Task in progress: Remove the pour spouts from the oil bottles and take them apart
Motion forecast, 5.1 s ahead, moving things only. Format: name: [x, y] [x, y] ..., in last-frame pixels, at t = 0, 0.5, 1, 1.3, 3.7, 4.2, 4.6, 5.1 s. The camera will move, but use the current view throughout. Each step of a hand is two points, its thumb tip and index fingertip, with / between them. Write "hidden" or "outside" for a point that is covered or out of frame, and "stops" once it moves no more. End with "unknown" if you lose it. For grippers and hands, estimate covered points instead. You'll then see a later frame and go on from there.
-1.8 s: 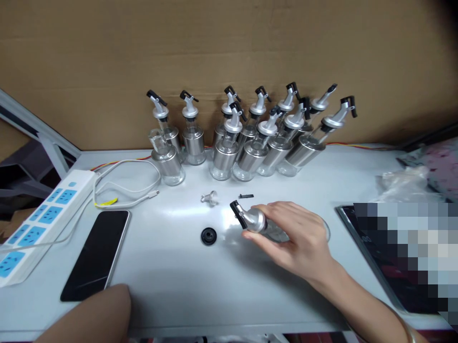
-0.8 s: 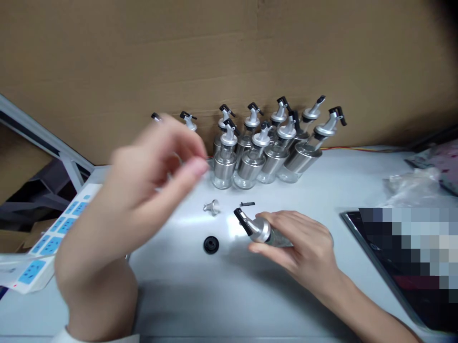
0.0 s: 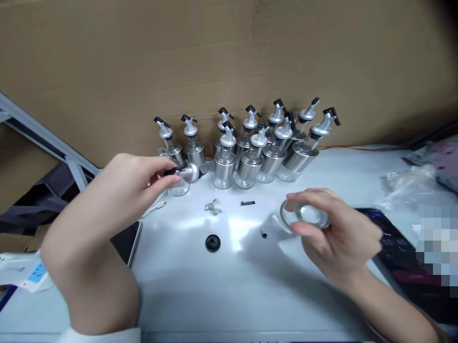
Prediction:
glass oil bottle with steel sleeve: [303, 215] [207, 179] [196, 184] [197, 170] stops
silver pour spout body: [189, 172] [172, 165] [182, 176] [187, 178] [256, 204] [249, 221] [236, 216] [238, 223]
black spout lever: [172, 171] [155, 164] [172, 171] [177, 172] [254, 195] [243, 208] [239, 204] [246, 215]
black ribbed rubber stopper: [201, 172] hidden hidden hidden hidden hidden [233, 228] [232, 232]
left hand: [181, 176]/[171, 187] [163, 173]/[154, 184] [171, 173]/[172, 182] [179, 176]/[182, 184] unknown
right hand: [291, 225]/[279, 199] [194, 137]/[199, 151] [182, 141]/[186, 151] [202, 150]/[191, 152] [251, 205]/[255, 202] [237, 224]/[254, 226] [241, 220]/[234, 199] [242, 228]/[237, 205]

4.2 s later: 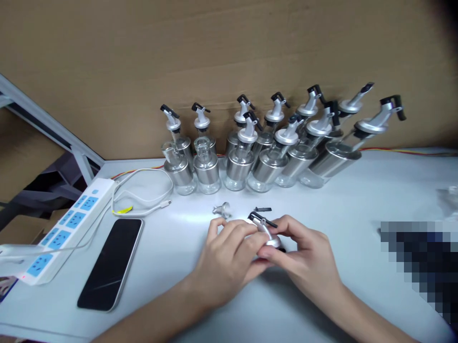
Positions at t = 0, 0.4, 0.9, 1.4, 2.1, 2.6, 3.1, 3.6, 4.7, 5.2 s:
silver pour spout body: [269, 237] [253, 229] [254, 236] [253, 241] [250, 252] [255, 259] [255, 264] [248, 265] [243, 259] [216, 228]
black spout lever: [262, 220] [256, 214] [263, 227] [261, 229] [257, 239] [259, 240] [263, 248] [260, 254] [277, 226] [266, 214]
small black spout tip cap: hidden hidden hidden hidden hidden hidden hidden hidden [252, 243] [225, 212]
black ribbed rubber stopper: hidden [247, 243] [246, 246] [245, 250] [244, 262] [249, 271] [248, 273] [240, 274] [233, 267] [209, 237]
left hand: [274, 258]/[265, 237] [246, 246]/[249, 229] [263, 270]/[252, 231] [261, 260]/[254, 238] [266, 269]/[249, 249] [267, 275]/[253, 259] [269, 278]/[255, 262] [278, 297]/[248, 262] [261, 270]/[239, 258] [231, 230]/[216, 229]
right hand: [254, 240]/[275, 244] [259, 235]/[250, 208] [259, 246]/[254, 215] [258, 245]/[251, 218] [251, 255]/[246, 225] [259, 252]/[248, 229] [255, 258]/[256, 238] [250, 283]/[254, 248] [276, 209]/[276, 221] [274, 212]/[267, 214]

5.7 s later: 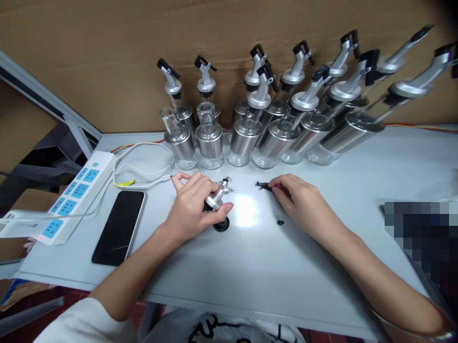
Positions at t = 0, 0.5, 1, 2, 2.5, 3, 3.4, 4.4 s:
silver pour spout body: [215, 198] [221, 201] [222, 203] [226, 207] [233, 212] [240, 219] [240, 218] [237, 209]
small black spout tip cap: [225, 183] [229, 186] [230, 189] [239, 196] [247, 204] [252, 213] [255, 212] [272, 199]
black ribbed rubber stopper: [208, 206] [212, 209] [213, 210] [217, 215] hidden hidden hidden hidden
left hand: [232, 199]/[215, 199] [236, 204]/[218, 202] [239, 206]/[219, 204] [233, 207]/[227, 207] [239, 214]/[235, 214] [249, 231]/[240, 221] [252, 231]/[243, 220] [244, 214]/[241, 203]
right hand: [276, 187]/[269, 189] [277, 186]/[269, 186] [276, 187]/[267, 186] [280, 190]/[267, 189] [265, 198]/[258, 196] [255, 215]/[247, 213] [254, 215]/[250, 217] [275, 198]/[274, 213]

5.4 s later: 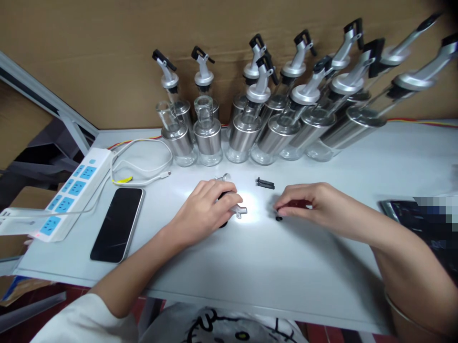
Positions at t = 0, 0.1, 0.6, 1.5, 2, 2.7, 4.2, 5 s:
silver pour spout body: [238, 211] [239, 212] [239, 213] [235, 207] [239, 211] [244, 216] [238, 214] [244, 219]
black ribbed rubber stopper: hidden hidden hidden [243, 206] [250, 209] [252, 215] [250, 214] [255, 215]
left hand: [231, 202]/[239, 202] [231, 204]/[239, 202] [234, 204]/[241, 204] [249, 226]/[235, 213] [257, 232]/[251, 202] [256, 229]/[243, 204] [257, 235]/[242, 208] [257, 232]/[242, 203]
right hand: [274, 212]/[276, 216] [277, 214]/[279, 218] [276, 225]/[274, 218] [268, 205]/[263, 202] [245, 217]/[240, 202] [246, 219]/[249, 215] [250, 227]/[249, 208] [251, 220]/[253, 223]

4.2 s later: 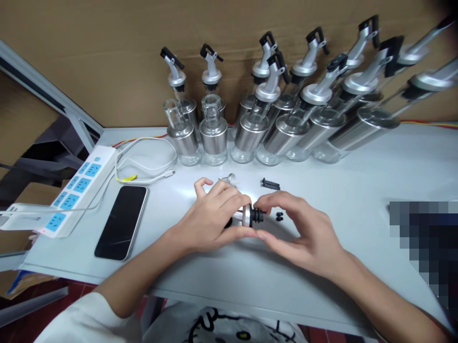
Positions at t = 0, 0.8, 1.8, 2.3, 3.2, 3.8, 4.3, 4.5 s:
silver pour spout body: [244, 215] [250, 220] [248, 216] [250, 215] [250, 216] [244, 211] [241, 211] [214, 176]
black ribbed rubber stopper: [257, 215] [262, 216] [257, 216] [262, 215] [261, 215] [258, 212] [256, 214] [275, 202]
left hand: [265, 237]/[248, 209] [265, 234]/[248, 204] [262, 229]/[246, 202] [263, 230]/[251, 207] [260, 224]/[253, 203] [259, 225]/[251, 200] [252, 222]/[243, 200] [225, 181]/[222, 167]
right hand: [257, 228]/[257, 209] [257, 221]/[260, 224] [261, 224]/[258, 235] [264, 227]/[265, 231] [257, 219]/[257, 216] [256, 219]/[257, 213] [266, 217]/[263, 218] [280, 204]/[275, 206]

